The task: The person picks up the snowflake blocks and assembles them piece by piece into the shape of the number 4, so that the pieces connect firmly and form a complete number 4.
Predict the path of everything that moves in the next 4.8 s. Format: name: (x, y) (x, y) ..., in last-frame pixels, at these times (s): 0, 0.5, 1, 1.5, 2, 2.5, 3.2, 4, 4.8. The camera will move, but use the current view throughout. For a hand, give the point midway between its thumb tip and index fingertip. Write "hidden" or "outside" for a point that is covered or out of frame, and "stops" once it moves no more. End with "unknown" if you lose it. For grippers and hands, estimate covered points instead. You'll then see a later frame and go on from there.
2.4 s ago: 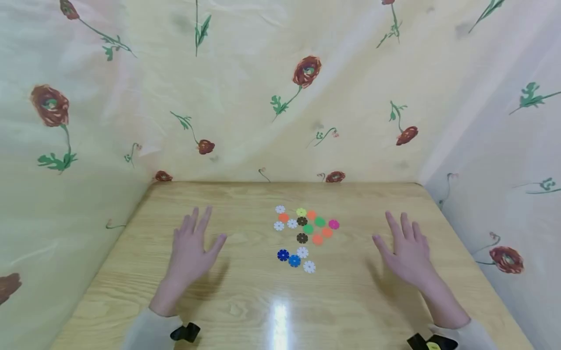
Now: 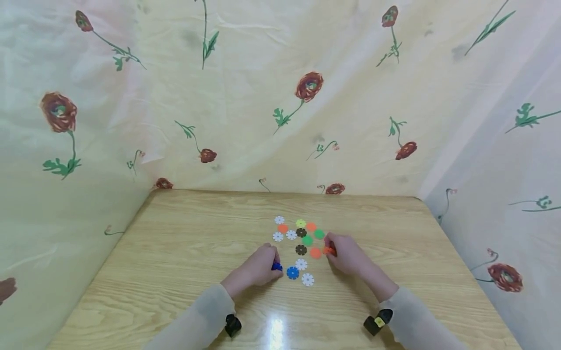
dark blue snowflake block: (277, 266) (277, 248) (277, 218) (291, 218) (296, 221) (294, 223) (299, 228) (294, 219) (289, 217)
orange snowflake block: (330, 250) (331, 239) (327, 223) (313, 217) (308, 219) (304, 222) (307, 227) (303, 220) (301, 217)
left hand: (290, 269) (288, 249) (287, 218) (300, 216) (304, 218) (302, 220) (306, 225) (306, 221) (300, 220)
right hand: (336, 251) (339, 242) (335, 225) (323, 221) (321, 225) (319, 227) (319, 231) (316, 227) (330, 216)

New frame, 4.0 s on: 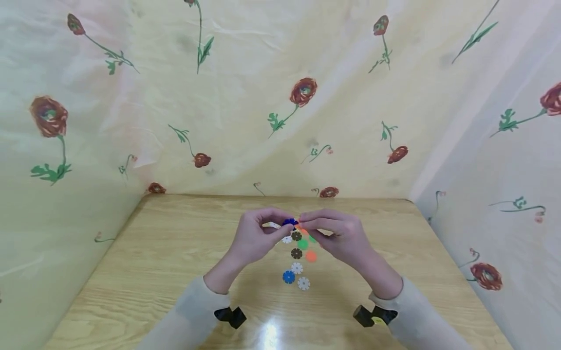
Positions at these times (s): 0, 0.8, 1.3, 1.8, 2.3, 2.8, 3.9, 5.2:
magenta snowflake block: (325, 244) (325, 244) (325, 244) (325, 244) (325, 244) (325, 244) (326, 246) (333, 224)
right hand: (312, 230) (326, 218) (339, 213) (343, 217) (340, 228) (339, 236) (334, 249) (339, 224)

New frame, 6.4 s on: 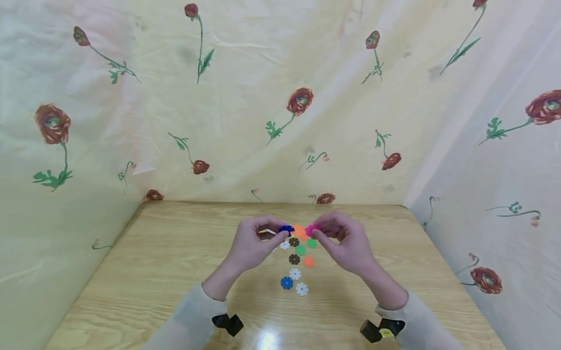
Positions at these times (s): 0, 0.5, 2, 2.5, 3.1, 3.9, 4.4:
right hand: (322, 231) (321, 233) (319, 228) (329, 218) (330, 220) (325, 236) (323, 242)

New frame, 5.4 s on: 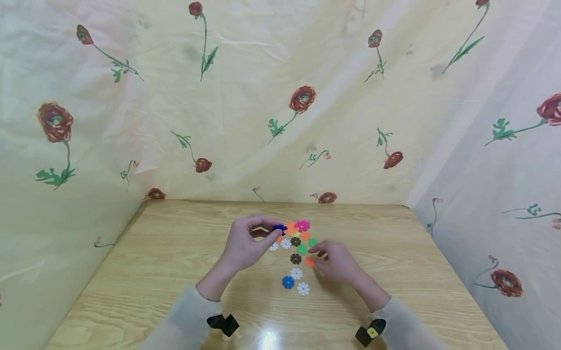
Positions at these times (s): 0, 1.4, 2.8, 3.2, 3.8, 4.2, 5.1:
orange snowflake block: (309, 262) (315, 260) (324, 239) (327, 225) (325, 225) (324, 227) (320, 225)
right hand: (321, 258) (323, 264) (327, 243) (335, 228) (336, 231) (331, 233) (331, 232)

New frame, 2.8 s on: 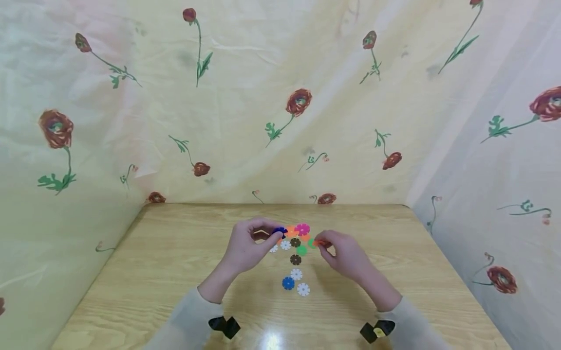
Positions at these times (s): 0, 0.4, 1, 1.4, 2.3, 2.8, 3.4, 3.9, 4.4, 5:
dark blue snowflake block: (280, 231) (280, 231) (283, 231) (284, 232) (284, 230) (287, 226) (286, 231) (276, 233) (271, 237) (271, 237)
orange snowflake block: (321, 242) (322, 229) (318, 230) (318, 232) (315, 230) (316, 229) (314, 222) (310, 225) (306, 230) (306, 229)
left hand: (292, 233) (292, 232) (295, 234) (295, 235) (294, 232) (299, 228) (309, 231) (300, 235) (296, 240) (295, 239)
right hand: (326, 245) (332, 231) (332, 234) (328, 237) (327, 236) (328, 234) (326, 228) (328, 221) (332, 227) (329, 235)

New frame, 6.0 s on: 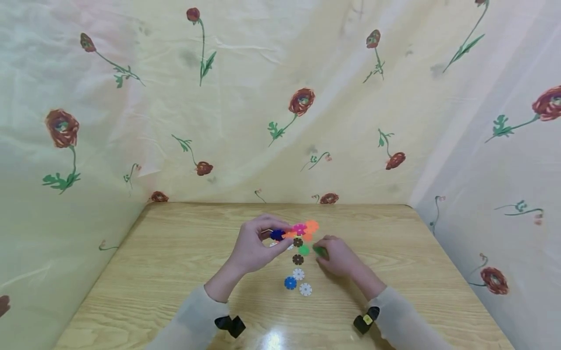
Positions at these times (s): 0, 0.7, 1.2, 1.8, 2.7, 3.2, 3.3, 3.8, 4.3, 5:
orange snowflake block: (290, 234) (288, 235) (287, 233) (287, 234) (287, 236) (285, 235) (280, 237) (278, 234) (278, 233) (283, 231)
orange snowflake block: (312, 227) (310, 227) (310, 225) (309, 226) (309, 228) (308, 232) (304, 234) (302, 233) (301, 233) (307, 229)
green snowflake block: (321, 252) (325, 252) (331, 223) (322, 221) (321, 224) (317, 228) (313, 230) (312, 229) (310, 228) (316, 222)
right hand: (325, 255) (334, 255) (339, 223) (334, 222) (334, 224) (331, 229) (328, 231) (328, 232) (326, 234) (332, 227)

